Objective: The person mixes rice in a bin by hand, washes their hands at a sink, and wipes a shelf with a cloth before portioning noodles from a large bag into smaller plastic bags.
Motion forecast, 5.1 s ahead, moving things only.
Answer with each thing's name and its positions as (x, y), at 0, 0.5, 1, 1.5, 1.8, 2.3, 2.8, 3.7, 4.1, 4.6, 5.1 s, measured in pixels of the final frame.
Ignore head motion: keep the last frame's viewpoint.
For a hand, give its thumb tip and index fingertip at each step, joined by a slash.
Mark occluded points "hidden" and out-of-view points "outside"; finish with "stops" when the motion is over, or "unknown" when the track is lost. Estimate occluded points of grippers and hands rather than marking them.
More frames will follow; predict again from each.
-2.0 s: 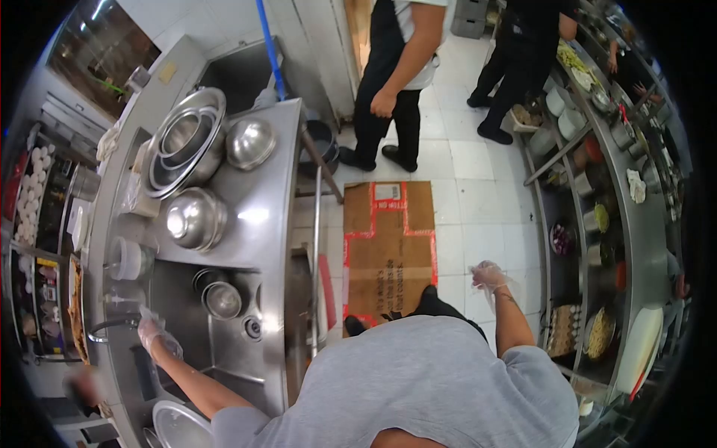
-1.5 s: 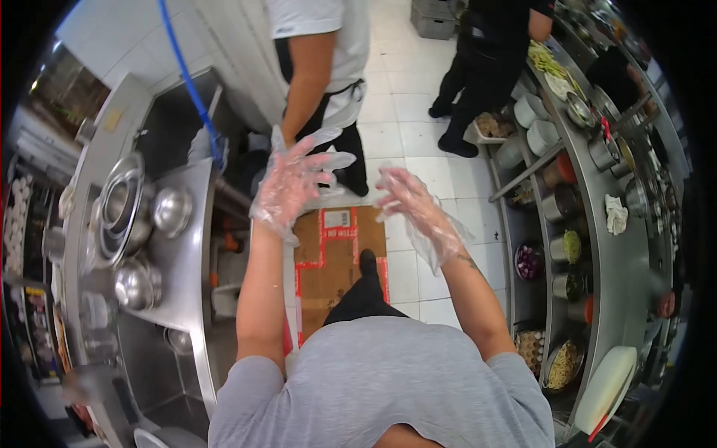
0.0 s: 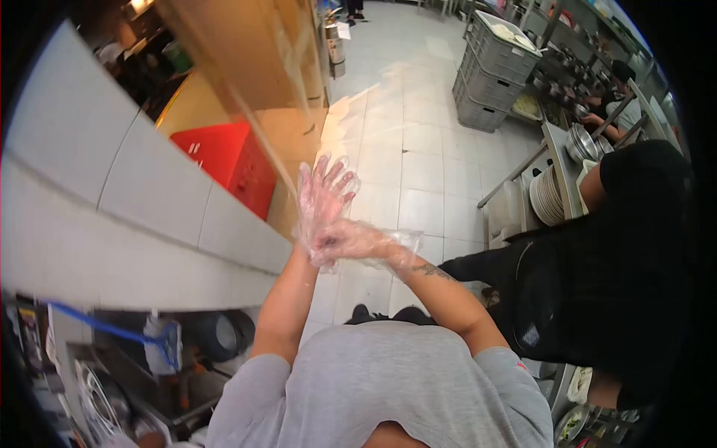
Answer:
left hand: (301, 169)/(330, 157) (337, 48)/(351, 51) (356, 15)/(358, 20) (408, 19)/(407, 22) (410, 20)/(409, 23) (460, 1)/(461, 5) (502, 20)/(500, 24) (501, 24)/(505, 27) (507, 22)/(510, 24) (505, 27)/(506, 29) (514, 33)/(515, 40)
right hand: (320, 255)/(322, 254) (370, 67)/(372, 79) (362, 44)/(368, 49) (450, 34)/(451, 35) (477, 13)/(479, 15) (494, 23)/(503, 31) (514, 44)/(521, 53) (496, 24)/(507, 33) (503, 24)/(512, 31) (505, 31)/(517, 41) (506, 29)/(516, 41)

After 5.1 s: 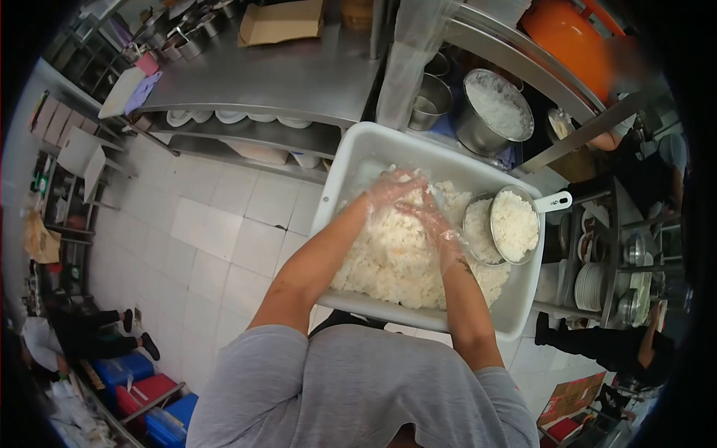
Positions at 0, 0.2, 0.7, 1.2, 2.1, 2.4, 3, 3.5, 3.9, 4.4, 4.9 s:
cooked white rice: (395, 249) (393, 250) (398, 242) (402, 231) (393, 242) (392, 244) (396, 229) (428, 240) (428, 241) (395, 240) (395, 236)
left hand: (421, 182)/(413, 176) (428, 193)/(422, 177) (406, 166)/(387, 149) (387, 223)/(352, 199) (393, 180)/(377, 162) (390, 202)/(371, 193) (397, 233)/(361, 215) (405, 230)/(403, 215) (398, 185)/(390, 166) (384, 208)/(361, 175) (412, 167)/(387, 158)
right hand: (396, 207)/(421, 181) (397, 213)/(420, 173) (415, 186)/(428, 173) (400, 268)/(421, 237) (405, 181)/(416, 169) (418, 169)/(428, 172) (400, 245)/(415, 222) (381, 233)/(403, 207) (403, 221)/(421, 192) (401, 209)/(418, 191) (413, 183)/(430, 184)

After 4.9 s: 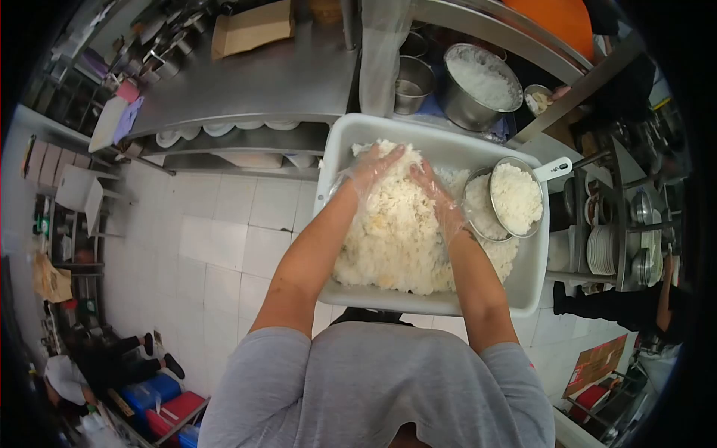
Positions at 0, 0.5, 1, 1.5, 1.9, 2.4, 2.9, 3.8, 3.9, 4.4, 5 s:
cooked white rice: (398, 224) (399, 228) (406, 239) (399, 219) (398, 228) (395, 238) (397, 216) (396, 223) (394, 226) (396, 214) (398, 220)
left hand: (404, 152)/(378, 147) (406, 175)/(390, 143) (404, 180)/(372, 158) (393, 195)/(378, 199) (399, 182)/(395, 174) (409, 154)/(374, 142) (397, 253)/(362, 240) (387, 194)/(369, 162) (395, 189)/(366, 171) (391, 220)/(397, 225) (391, 216)/(379, 190)
right hand: (407, 169)/(425, 167) (413, 177)/(423, 168) (425, 174)/(440, 168) (391, 223)/(419, 199) (396, 198)/(404, 178) (407, 174)/(419, 170) (394, 282)/(403, 254) (402, 205)/(409, 189) (403, 196)/(411, 187) (405, 237)/(409, 225) (391, 243)/(392, 236)

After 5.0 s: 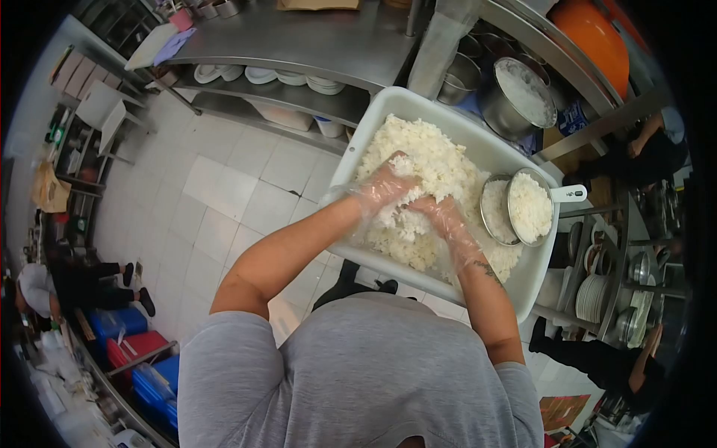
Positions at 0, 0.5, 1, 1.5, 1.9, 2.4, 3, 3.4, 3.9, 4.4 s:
cooked white rice: (420, 188) (427, 188) (414, 192) (415, 196) (415, 202) (420, 197) (417, 197) (413, 203) (416, 206) (418, 192)
left hand: (416, 181)/(408, 157) (415, 183)/(394, 171) (416, 156)/(380, 143) (427, 154)/(420, 136) (430, 140)/(419, 120) (406, 207)/(392, 176) (434, 155)/(421, 148) (432, 143)/(427, 129) (443, 134)/(422, 132) (397, 216)/(377, 216)
right hand: (409, 207)/(410, 203) (394, 222)/(410, 204) (448, 151)/(456, 157) (419, 176)/(431, 147) (439, 171)/(440, 164) (449, 181)/(461, 175) (436, 157)/(437, 161) (435, 151)/(449, 130) (445, 128)/(447, 136) (435, 215)/(455, 201)

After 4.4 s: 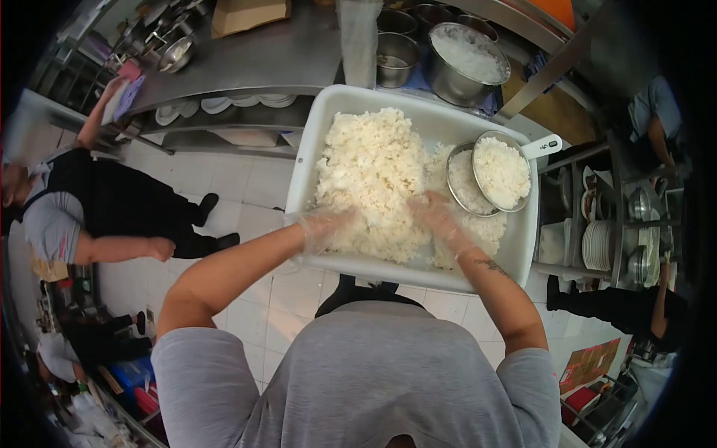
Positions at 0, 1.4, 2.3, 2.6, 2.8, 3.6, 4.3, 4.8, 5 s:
cooked white rice: (379, 185) (378, 194) (373, 179) (374, 193) (375, 194) (376, 183) (381, 192) (385, 198) (385, 202)
left hand: (360, 215)/(345, 219) (379, 175)/(362, 149) (385, 112)/(379, 105) (373, 166)/(367, 140) (373, 156)/(353, 129) (384, 114)/(377, 93) (350, 191)/(374, 164) (360, 150)/(367, 136) (388, 184)/(408, 165)
right hand: (400, 204)/(422, 184) (398, 191)/(411, 176) (388, 128)/(387, 94) (382, 177)/(379, 128) (389, 175)/(403, 150) (388, 119)/(393, 108) (388, 160)/(406, 133) (502, 202)/(505, 200) (504, 199)/(508, 198)

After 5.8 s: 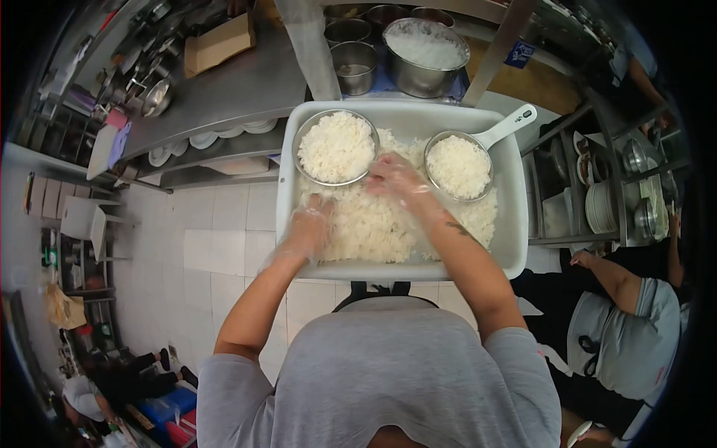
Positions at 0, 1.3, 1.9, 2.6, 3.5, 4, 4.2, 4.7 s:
cooked white rice: (375, 222) (397, 220) (391, 212) (401, 206) (407, 217) (396, 211) (389, 214) (388, 216)
steel bowl of rice: (335, 147) (346, 176) stops
steel bowl of rice: (458, 166) (324, 134) stops
left hand: (330, 227)/(330, 207) (374, 224)/(374, 214) (349, 207)/(347, 197) (405, 208)/(402, 195) (412, 186)/(413, 178) (384, 238)/(380, 220) (350, 239)/(353, 213) (355, 244)/(346, 231)
right hand: (373, 167)/(377, 164) (356, 146)/(365, 138) (387, 124)/(381, 137) (415, 162)/(411, 151) (415, 164)/(412, 154) (449, 211)/(443, 204) (466, 187)/(454, 182) (456, 178)/(449, 156)

